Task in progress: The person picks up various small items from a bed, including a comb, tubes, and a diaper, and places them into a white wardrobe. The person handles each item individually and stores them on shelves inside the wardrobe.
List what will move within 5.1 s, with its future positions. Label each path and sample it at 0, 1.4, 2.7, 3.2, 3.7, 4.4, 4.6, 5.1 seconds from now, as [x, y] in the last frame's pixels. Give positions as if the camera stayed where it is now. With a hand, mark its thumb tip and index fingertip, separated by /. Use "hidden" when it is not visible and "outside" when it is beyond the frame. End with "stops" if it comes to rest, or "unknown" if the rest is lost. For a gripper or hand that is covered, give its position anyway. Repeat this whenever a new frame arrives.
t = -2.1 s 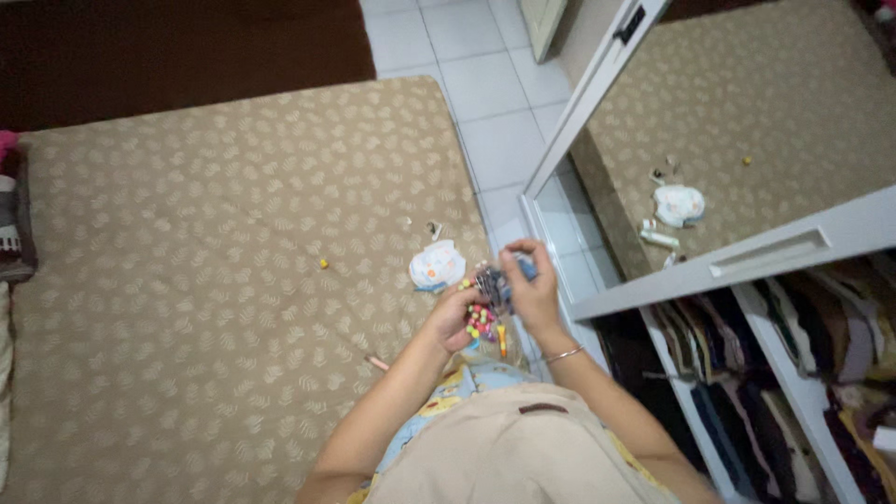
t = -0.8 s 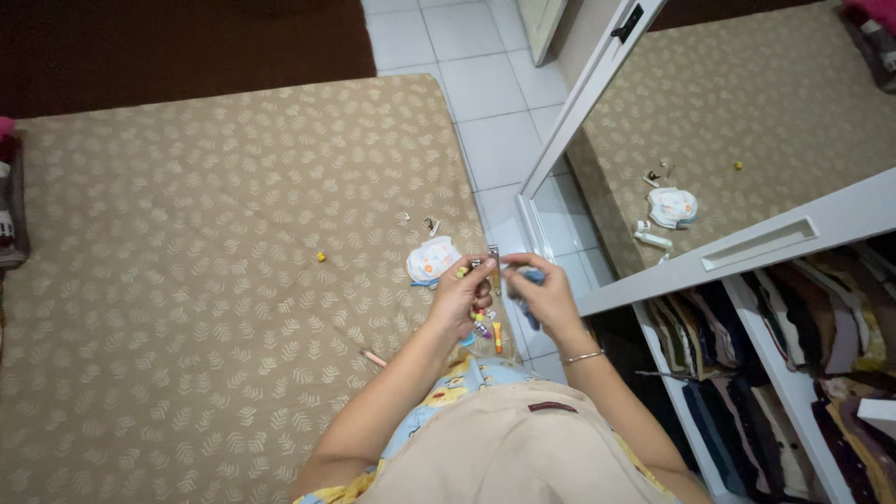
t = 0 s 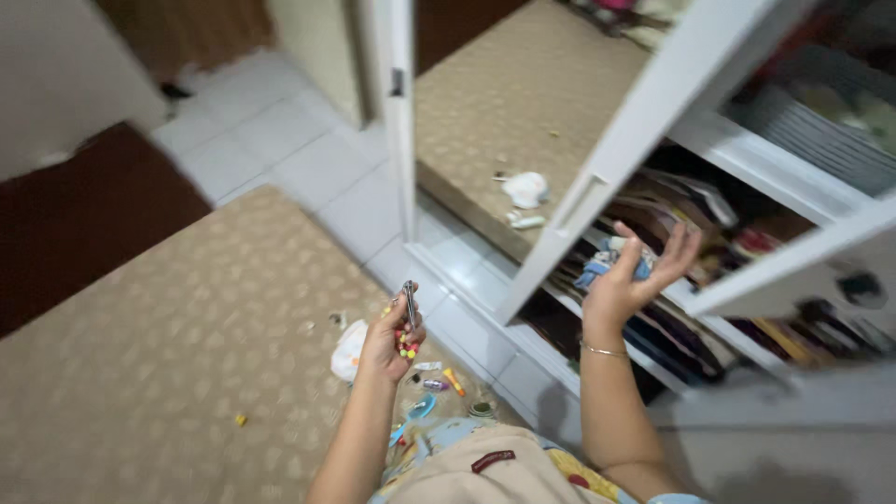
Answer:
blue patterned cloth: [610, 262] [613, 325] [630, 256] [677, 260] [876, 140] [498, 307] [462, 322] [436, 353]
nail clipper with colorful bead keychain: [407, 322] [568, 323] [615, 244] [660, 221] [845, 113] hidden hidden hidden
left hand: [401, 297]/[412, 293] [568, 317]/[589, 304] [583, 214]/[625, 215] [578, 225]/[606, 228] [516, 256]/[535, 252] [419, 328]/[429, 322] [374, 354]/[382, 346] [315, 408]/[323, 400]
right hand: [631, 243]/[697, 236] [588, 309]/[589, 302] [607, 257]/[614, 241] [664, 211]/[659, 209] outside [504, 276]/[493, 288] [466, 295]/[455, 302] [436, 345]/[432, 326]

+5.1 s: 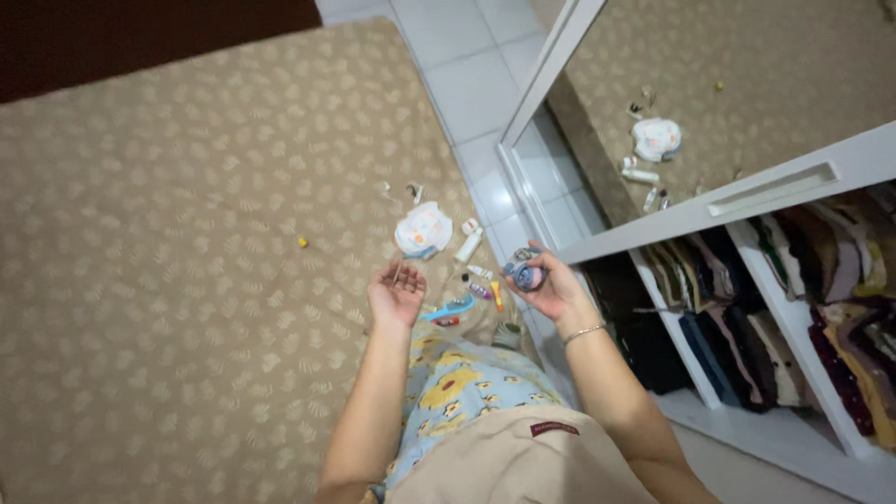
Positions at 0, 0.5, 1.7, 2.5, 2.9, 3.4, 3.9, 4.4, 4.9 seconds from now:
blue patterned cloth: [525, 270] [513, 314] [501, 400] [543, 330] [550, 278] [576, 236] [545, 212] [606, 187] [609, 178]
light blue comb: [451, 308] [451, 308] [453, 311] [487, 264] [510, 236] [460, 237] [500, 244] [492, 261] [505, 259]
left hand: [389, 268]/[397, 263] [402, 308]/[410, 308] [460, 324]/[461, 310] [475, 278]/[487, 281] [493, 257]/[499, 261] [446, 247]/[447, 236] [486, 237]/[496, 233] [478, 254]/[489, 249] [480, 249]/[496, 263]
right hand: [532, 263]/[531, 242] [526, 308]/[522, 294] [503, 398]/[501, 384] [545, 323]/[548, 314] [537, 254]/[531, 244] [569, 219]/[569, 222] [537, 216]/[550, 202] [601, 183]/[610, 173] [601, 178]/[613, 167]

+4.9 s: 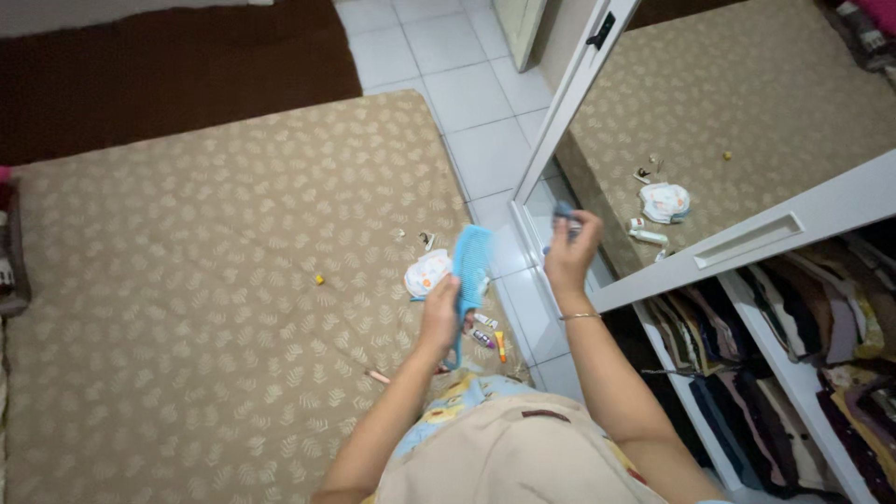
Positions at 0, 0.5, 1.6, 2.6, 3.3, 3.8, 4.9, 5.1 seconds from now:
blue patterned cloth: [566, 224] [553, 235] [484, 285] [528, 270] [557, 272] [551, 284] [534, 254] [576, 256]
light blue comb: [466, 284] [437, 286] [447, 280] [460, 279] [481, 256] [491, 253] [490, 270] [485, 267]
left hand: [452, 279]/[467, 292] [435, 268]/[465, 268] [458, 289]/[481, 252] [481, 277]/[479, 275] [509, 261]/[507, 254] [517, 260]/[516, 252] [509, 272]/[513, 265] [505, 273]/[509, 266]
right hand: [560, 224]/[568, 215] [552, 229]/[561, 223] [465, 285]/[470, 276] [524, 243]/[520, 252] [570, 243]/[565, 245] [545, 252]/[544, 258] [539, 251]/[546, 240] [565, 237]/[563, 228]

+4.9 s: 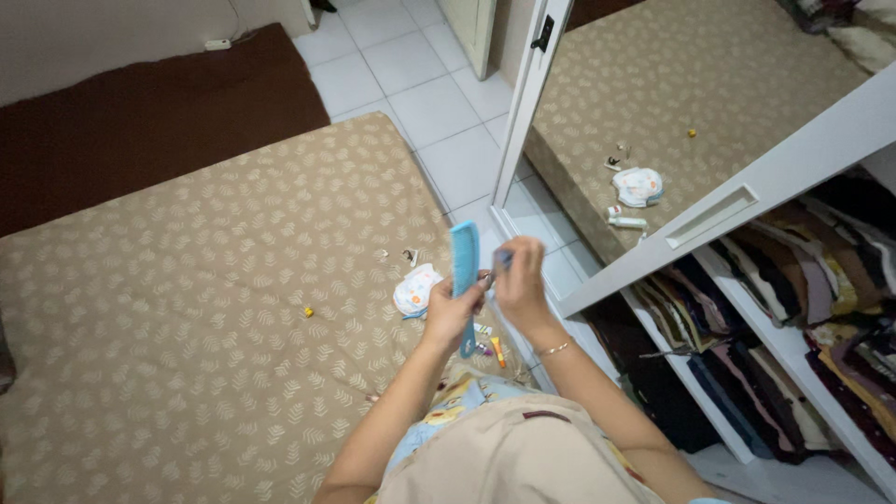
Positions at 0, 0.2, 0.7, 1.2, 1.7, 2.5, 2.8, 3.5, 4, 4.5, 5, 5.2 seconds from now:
blue patterned cloth: [503, 262] [545, 257] [540, 305] outside outside [563, 355] [533, 388] [514, 439] [520, 431] [499, 372] [493, 274] [497, 247]
light blue comb: [465, 283] [459, 281] [502, 275] outside outside hidden hidden hidden hidden hidden hidden hidden
small bottle with purple cap: [481, 347] [481, 347] [481, 347] [481, 347] [481, 347] [481, 347] [481, 347] [481, 347] [483, 348] [450, 320] [435, 278] [432, 267]
left hand: [483, 282]/[487, 274] [479, 284]/[483, 276] [505, 265]/[512, 260] [545, 266]/[549, 253] [522, 263]/[528, 252] [427, 347]/[426, 342] [440, 381]/[441, 381] [485, 376]/[484, 352] [482, 372]/[478, 359] [460, 352]/[467, 343] [428, 281]/[451, 296] [427, 268]/[442, 278]
right hand: [507, 258]/[512, 246] [531, 241]/[528, 232] [512, 287]/[511, 282] outside outside [567, 321]/[563, 328] [535, 356]/[529, 361] [523, 429]/[518, 436] [526, 418]/[521, 424] [507, 355]/[507, 349] [511, 261]/[506, 245] [515, 233]/[516, 213]

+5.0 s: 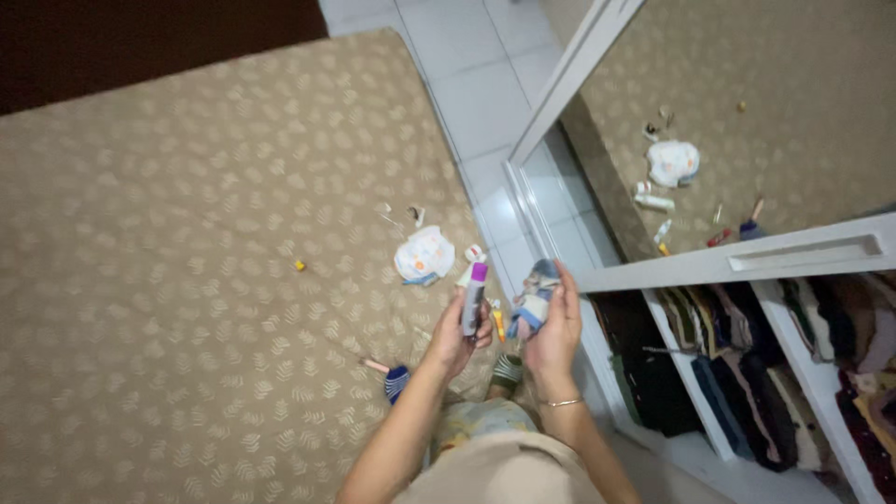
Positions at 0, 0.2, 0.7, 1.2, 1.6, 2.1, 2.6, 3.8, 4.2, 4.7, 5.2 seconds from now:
blue patterned cloth: [536, 297] [556, 281] [494, 309] [553, 233] [570, 278] [555, 331] [608, 304] [559, 345] [549, 377] [532, 361] [544, 352]
small bottle with purple cap: [473, 298] [479, 300] [488, 270] [505, 314] [511, 310] [563, 340] [518, 315] [557, 316] [532, 351] [487, 337] [521, 349]
left hand: [457, 289]/[482, 309] [466, 287]/[480, 299] [460, 272]/[484, 266] [491, 313]/[501, 296] [482, 288]/[495, 303] [528, 317]/[532, 318] [508, 314]/[537, 314] [528, 314]/[529, 317] [537, 310]/[532, 307] [487, 282]/[472, 297] [496, 284]/[502, 282]
right hand: [560, 287]/[554, 265] [582, 271]/[583, 243] [520, 281]/[524, 267] [549, 222]/[558, 226] [611, 244]/[580, 238] [566, 293]/[562, 302] [646, 270]/[614, 275] [550, 306]/[538, 303] [532, 312]/[512, 330] [567, 337]/[562, 327] [524, 348]/[531, 327]

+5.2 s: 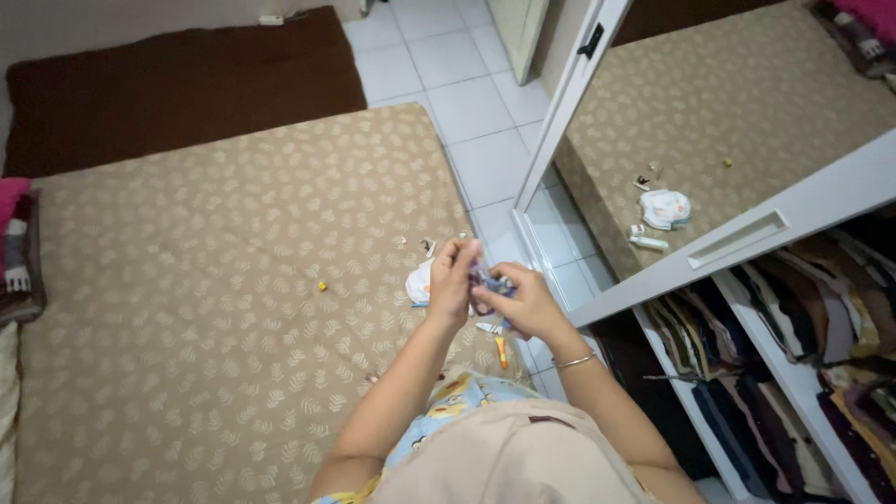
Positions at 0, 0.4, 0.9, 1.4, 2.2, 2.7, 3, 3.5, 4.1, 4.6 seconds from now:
blue patterned cloth: [500, 294] [554, 299] [542, 306] outside [881, 325] [557, 381] [519, 396] [520, 387] [510, 379] [481, 378]
small bottle with purple cap: [477, 284] [534, 262] [522, 268] outside hidden hidden hidden hidden hidden hidden
orange tube: [501, 351] [501, 351] [501, 351] [501, 351] [501, 351] [501, 351] [501, 351] [511, 360] [506, 349] [477, 352]
white tube with blue and yellow stripes: [490, 328] [490, 328] [490, 328] [490, 328] [490, 328] [490, 328] [490, 328] [490, 328] [491, 344] [470, 329]
slim clear vial: hidden hidden hidden hidden hidden [429, 374] [429, 374] [429, 380] [429, 387] [450, 371]
left hand: [465, 244]/[471, 247] [450, 228]/[507, 224] [507, 238]/[551, 249] [520, 240]/[545, 247] [461, 233]/[483, 235] [423, 332]/[438, 335] [444, 373]/[449, 378] [437, 382]/[444, 370] [430, 379]/[425, 365] [462, 352]/[456, 342]
right hand: [482, 288]/[490, 275] [538, 269]/[534, 260] [526, 273]/[527, 272] outside outside [560, 350]/[548, 347] [514, 378]/[510, 379] [509, 377]/[522, 370] [500, 363]/[508, 353] [475, 359]/[474, 362]

